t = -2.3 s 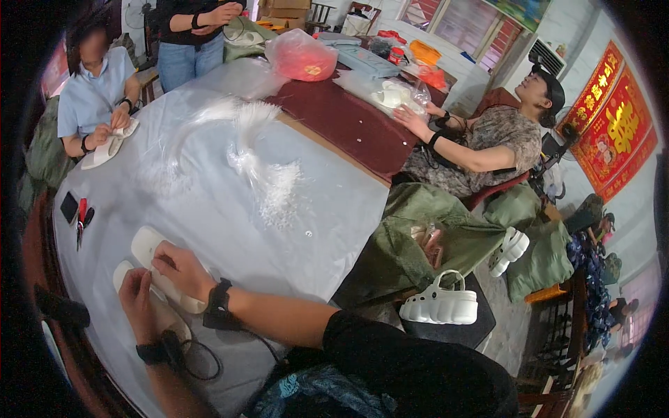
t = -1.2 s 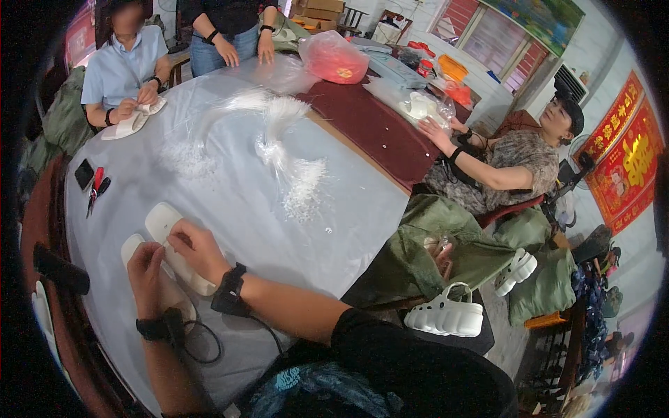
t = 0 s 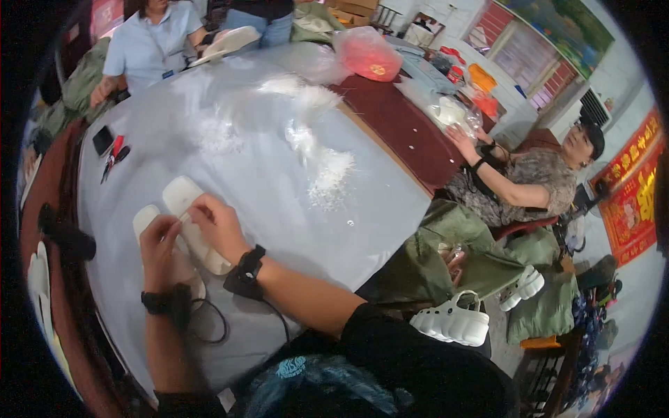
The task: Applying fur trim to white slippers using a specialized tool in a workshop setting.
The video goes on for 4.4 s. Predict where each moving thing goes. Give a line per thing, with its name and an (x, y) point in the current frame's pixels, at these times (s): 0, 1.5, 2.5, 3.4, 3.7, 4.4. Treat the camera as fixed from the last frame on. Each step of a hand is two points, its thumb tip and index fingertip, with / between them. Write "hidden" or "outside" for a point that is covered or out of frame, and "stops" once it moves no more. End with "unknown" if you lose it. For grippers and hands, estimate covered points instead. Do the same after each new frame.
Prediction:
pair of white slippers: (184, 236) (184, 236) (184, 236) (184, 236) (211, 243) (392, 134)
left hand: (177, 226)/(177, 227) (174, 202)/(176, 204) unknown
right hand: (192, 214)/(195, 212) (212, 196)/(213, 199) (182, 251)/(173, 228) (209, 184)/(200, 170) (208, 258)/(189, 236) (395, 103)/(398, 92)

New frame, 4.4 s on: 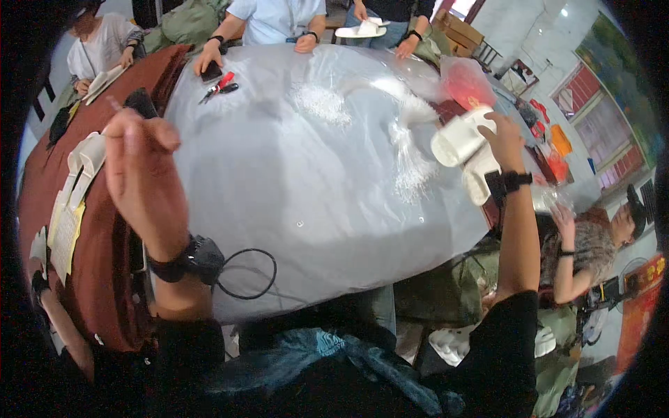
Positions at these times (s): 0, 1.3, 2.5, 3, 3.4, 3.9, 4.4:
pair of white slippers: (470, 152) (477, 176) hidden hidden hidden hidden hidden
pair of white slippers: (84, 167) (93, 159) (204, 149) (284, 180) stops
left hand: (127, 133)/(140, 117) (92, 146)/(94, 152) (191, 123)/(191, 128) (266, 154)/(271, 141) (212, 164)/(218, 160) stops
right hand: (480, 126)/(484, 118) (379, 146)/(374, 155) (378, 152)/(377, 163) (349, 229)/(360, 226) (343, 274)/(355, 270) (349, 275)/(359, 275) (358, 261)/(369, 264)

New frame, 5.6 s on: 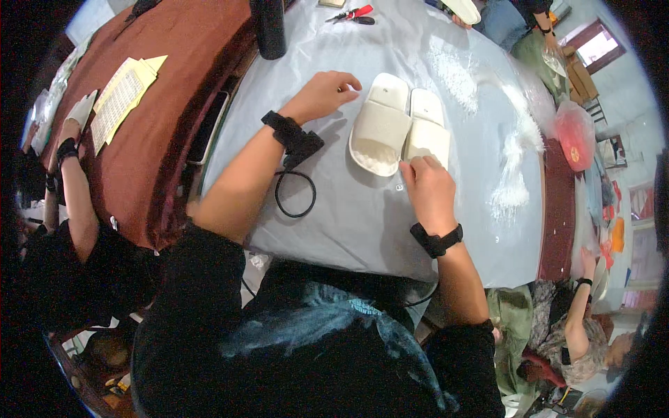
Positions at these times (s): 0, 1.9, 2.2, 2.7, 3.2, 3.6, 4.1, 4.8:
left hand: (356, 94)/(357, 88) (371, 100)/(372, 99) (391, 88)/(385, 86) (433, 104)/(431, 98) (428, 112)/(427, 112) (428, 111)/(426, 112) (428, 118)/(428, 116) (431, 120)/(431, 119)
right hand: (405, 166)/(415, 173) (456, 132)/(451, 134) (464, 112)/(456, 105) (456, 108)/(457, 96) (474, 112)/(472, 110) (459, 116)/(459, 114) (438, 116)/(439, 116) (439, 117)/(439, 119)

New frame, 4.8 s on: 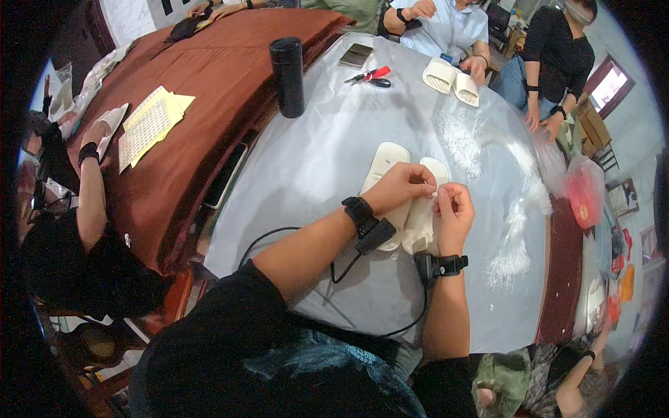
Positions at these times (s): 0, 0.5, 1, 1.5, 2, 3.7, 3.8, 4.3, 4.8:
pair of white slippers: (406, 204) (406, 204) (406, 204) (406, 204) (406, 204) (394, 208) (397, 211) (571, 273) (558, 287)
pair of white slippers: hidden hidden (160, 78) (160, 78) (160, 78) (213, 62) (213, 65) (209, 71) (191, 8)
left hand: (433, 191)/(433, 190) (431, 192)/(430, 191) (431, 190)/(430, 190) (434, 192)/(433, 191) (434, 191)/(433, 192) (224, 62)/(230, 50) (231, 61)/(231, 51) (197, 61)/(193, 65) outside
right hand: (441, 189)/(441, 191) (437, 190)/(438, 194) (433, 190)/(436, 197) (442, 191)/(441, 197) (440, 190)/(441, 197) (394, 201)/(407, 203) (399, 201)/(411, 205) (588, 266)/(585, 267) (536, 245)/(545, 231)

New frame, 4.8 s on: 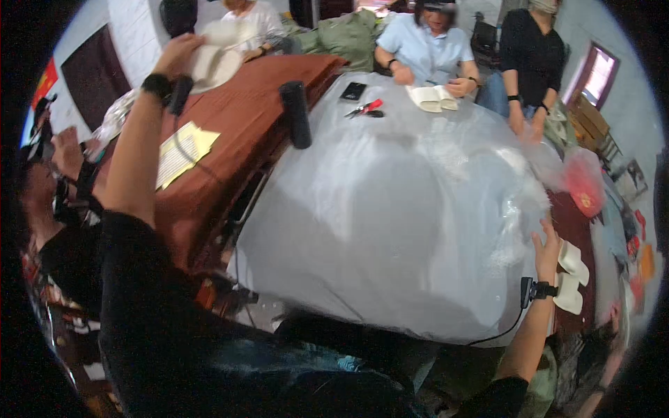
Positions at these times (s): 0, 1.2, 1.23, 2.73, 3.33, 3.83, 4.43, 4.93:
pair of white slippers: (216, 54) (411, 219) stops
left hand: (200, 44)/(203, 42) (402, 197)/(406, 194) (407, 204)/(411, 199) (425, 263)/(428, 251) (414, 216)/(415, 215) (425, 214)/(422, 208) (411, 214)/(411, 209) (402, 219)/(404, 215)
right hand: (536, 236)/(543, 221) (466, 222)/(466, 218) (467, 222)/(466, 219) (454, 228)/(454, 224) (435, 247)/(434, 241) (427, 212)/(429, 219) (424, 216)/(426, 218) (415, 220)/(418, 217)

